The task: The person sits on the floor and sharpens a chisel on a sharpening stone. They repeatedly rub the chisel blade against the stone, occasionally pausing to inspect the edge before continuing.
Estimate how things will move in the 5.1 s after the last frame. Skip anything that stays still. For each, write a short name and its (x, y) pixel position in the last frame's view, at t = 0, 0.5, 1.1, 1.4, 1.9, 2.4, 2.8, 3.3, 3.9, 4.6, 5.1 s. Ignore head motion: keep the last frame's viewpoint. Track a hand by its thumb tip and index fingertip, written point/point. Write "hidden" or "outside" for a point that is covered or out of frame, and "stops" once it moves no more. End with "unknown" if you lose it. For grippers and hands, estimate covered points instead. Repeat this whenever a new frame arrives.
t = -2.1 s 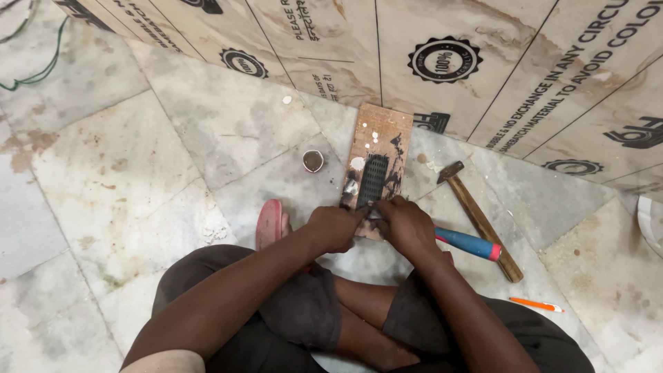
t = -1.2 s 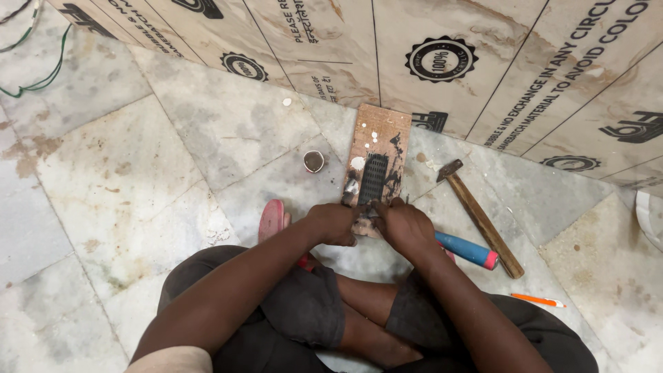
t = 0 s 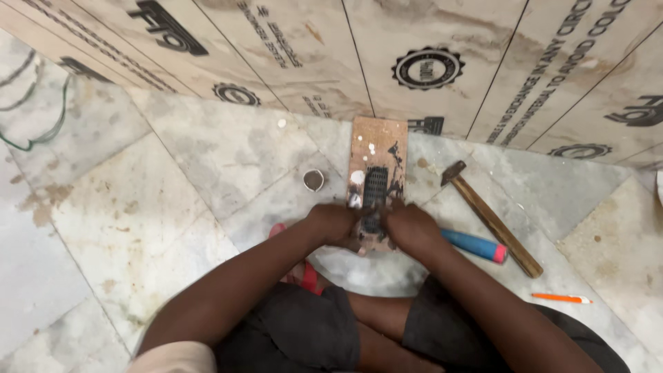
chisel with blue and red handle: (445, 235) (447, 230) (447, 250) (445, 202) (446, 203) (448, 211) (453, 226) (455, 234) (453, 215) (449, 234) (451, 231)
left hand: (358, 255)/(371, 208) (364, 251)/(373, 205) (358, 266)/(370, 217) (368, 221)/(378, 179) (369, 224)/(378, 187) (374, 235)/(384, 190) (367, 245)/(381, 206) (369, 247)/(382, 209) (373, 235)/(387, 190) (372, 252)/(381, 204) (375, 242)/(378, 204)
right hand: (386, 221)/(385, 213) (384, 212)/(390, 211) (391, 232)/(386, 217) (390, 191)/(393, 187) (396, 187)/(397, 181) (404, 201)/(400, 188) (402, 207)/(399, 197) (404, 223)/(400, 205) (404, 204)/(402, 190) (397, 215)/(395, 199) (401, 206)/(398, 192)

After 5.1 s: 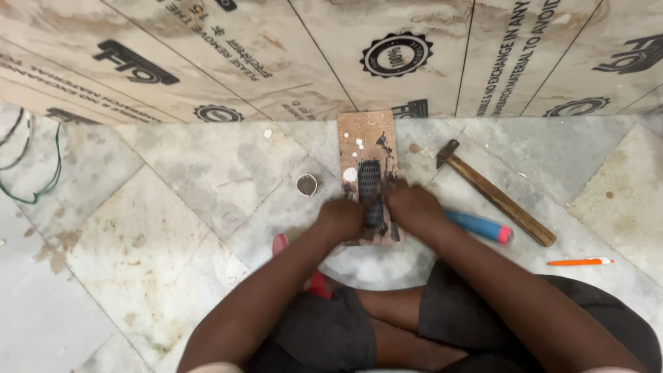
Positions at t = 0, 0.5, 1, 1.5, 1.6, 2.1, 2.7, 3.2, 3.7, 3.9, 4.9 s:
chisel with blue and red handle: (448, 216) (449, 222) (452, 216) (448, 201) (453, 232) (451, 223) (451, 237) (448, 236) (449, 228) (449, 216) (452, 234)
left hand: (373, 238)/(371, 200) (377, 242)/(377, 201) (379, 243)/(382, 194) (377, 230)/(376, 192) (374, 266)/(377, 216) (376, 253)/(375, 209) (374, 276)/(373, 223) (373, 271)/(373, 218) (374, 266)/(375, 212) (372, 247)/(373, 202) (377, 274)/(374, 234)
right hand: (393, 199)/(388, 185) (395, 210)/(389, 192) (396, 199)/(394, 187) (393, 195)/(391, 185) (397, 224)/(390, 205) (394, 213)/(391, 198) (397, 229)/(388, 212) (393, 227)/(385, 208) (395, 225)/(387, 200) (389, 208)/(387, 195) (398, 231)/(387, 207)

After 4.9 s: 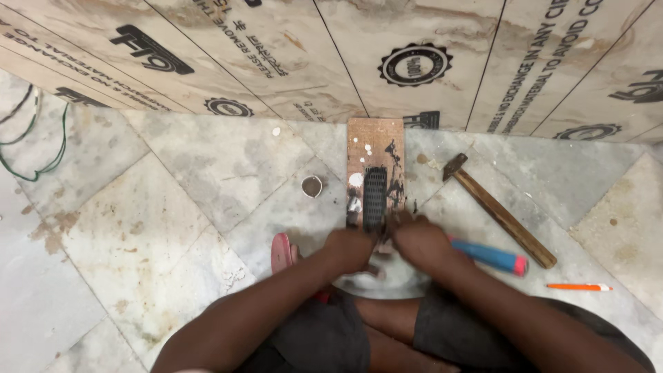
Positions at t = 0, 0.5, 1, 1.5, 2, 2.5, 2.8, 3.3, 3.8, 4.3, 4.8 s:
chisel with blue and red handle: (456, 245) (455, 246) (463, 231) (457, 227) (456, 221) (453, 202) (453, 217) (452, 219) (451, 225) (452, 229) (450, 237)
left hand: (377, 278)/(376, 238) (371, 277)/(377, 228) (379, 248)/(374, 198) (382, 255)/(381, 206) (381, 257)/(378, 209) (387, 237)/(379, 197) (386, 253)/(378, 200) (384, 257)/(377, 207) (385, 260)/(378, 207) (382, 256)/(374, 216) (381, 266)/(378, 223)
right hand: (401, 237)/(392, 212) (399, 239)/(390, 215) (394, 208)/(400, 189) (397, 217)/(392, 202) (391, 211)/(390, 203) (395, 199)/(392, 193) (392, 212)/(391, 205) (399, 220)/(393, 211) (397, 219)/(393, 210) (394, 218)/(394, 213) (397, 231)/(394, 224)

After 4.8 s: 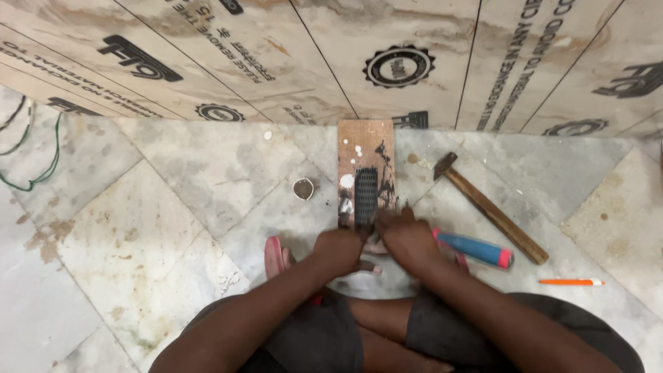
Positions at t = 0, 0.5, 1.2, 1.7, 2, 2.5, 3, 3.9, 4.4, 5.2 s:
chisel with blue and red handle: (441, 236) (443, 233) (425, 192) (425, 196) (430, 231) (434, 226) (434, 223) (442, 188) (449, 194) (449, 228)
left hand: (374, 267)/(371, 224) (377, 270)/(369, 223) (365, 229)/(359, 181) (363, 235)/(358, 188) (361, 269)/(360, 218) (361, 265)/(360, 219) (368, 261)/(362, 220) (381, 232)/(372, 184) (397, 250)/(376, 211) (389, 270)/(379, 214)
right hand: (389, 232)/(386, 224) (387, 228)/(385, 218) (374, 193)/(368, 184) (379, 199)/(373, 192) (379, 229)/(373, 220) (379, 227)/(376, 215) (381, 220)/(379, 211) (387, 190)/(386, 184) (396, 207)/(393, 200) (393, 225)/(393, 217)

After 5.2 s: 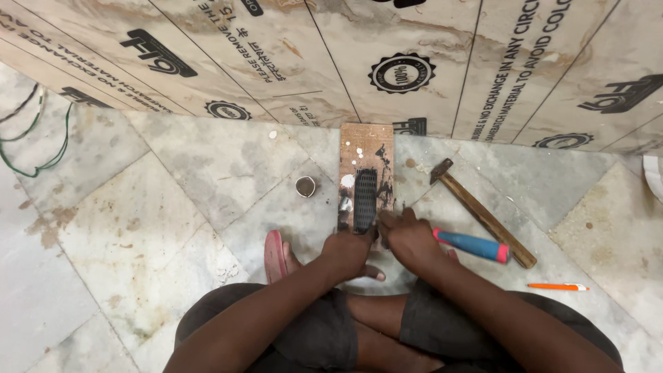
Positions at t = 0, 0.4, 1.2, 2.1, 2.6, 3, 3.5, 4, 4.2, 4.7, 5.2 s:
chisel with blue and red handle: (439, 235) (439, 215) (438, 215) (443, 237) (448, 184) (436, 266) (436, 276) (439, 277) (439, 277) (441, 281) (444, 280)
left hand: (381, 274)/(373, 220) (385, 251)/(372, 204) (379, 251)/(370, 211) (383, 281)/(372, 237) (397, 201)/(379, 184) (404, 229)/(394, 230) (405, 248)/(390, 249) (407, 252)/(395, 251) (408, 251)/(396, 250) (413, 260)/(397, 253) (416, 258)/(415, 235)
right hand: (386, 230)/(387, 223) (388, 210)/(385, 203) (389, 215)/(383, 202) (392, 235)/(389, 224) (422, 173)/(418, 163) (437, 217)/(415, 221) (438, 230)/(410, 232) (440, 229)/(414, 230) (440, 231)/(412, 230) (442, 232)/(412, 257) (443, 229)/(418, 256)

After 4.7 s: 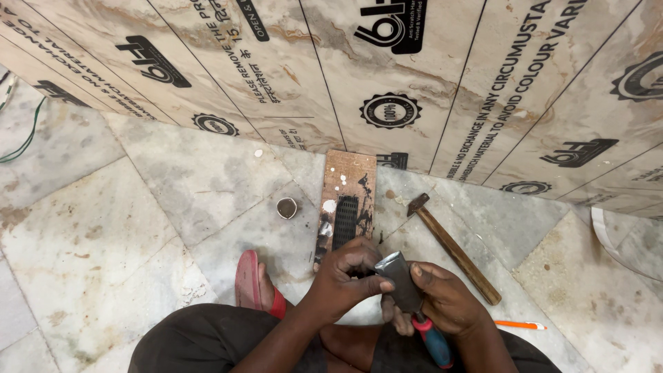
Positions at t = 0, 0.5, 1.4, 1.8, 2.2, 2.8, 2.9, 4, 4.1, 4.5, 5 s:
left hand: (391, 288)/(376, 280) (394, 286)/(394, 264) (373, 257)/(362, 267) (365, 246)/(358, 264) (338, 267)/(320, 256) (319, 276)/(310, 260) (318, 275)/(310, 260) (376, 269)/(367, 274) (374, 270)/(364, 276) (380, 269)/(375, 281) (383, 284)/(386, 269)
right hand: (418, 263)/(389, 285) (418, 260)/(394, 285) (398, 263)/(376, 287) (394, 269)/(374, 295) (412, 260)/(386, 285) (414, 260)/(392, 286) (414, 262)/(391, 286) (411, 278)/(387, 291) (423, 272)/(397, 285) (430, 279)/(404, 289) (424, 282)/(396, 289)

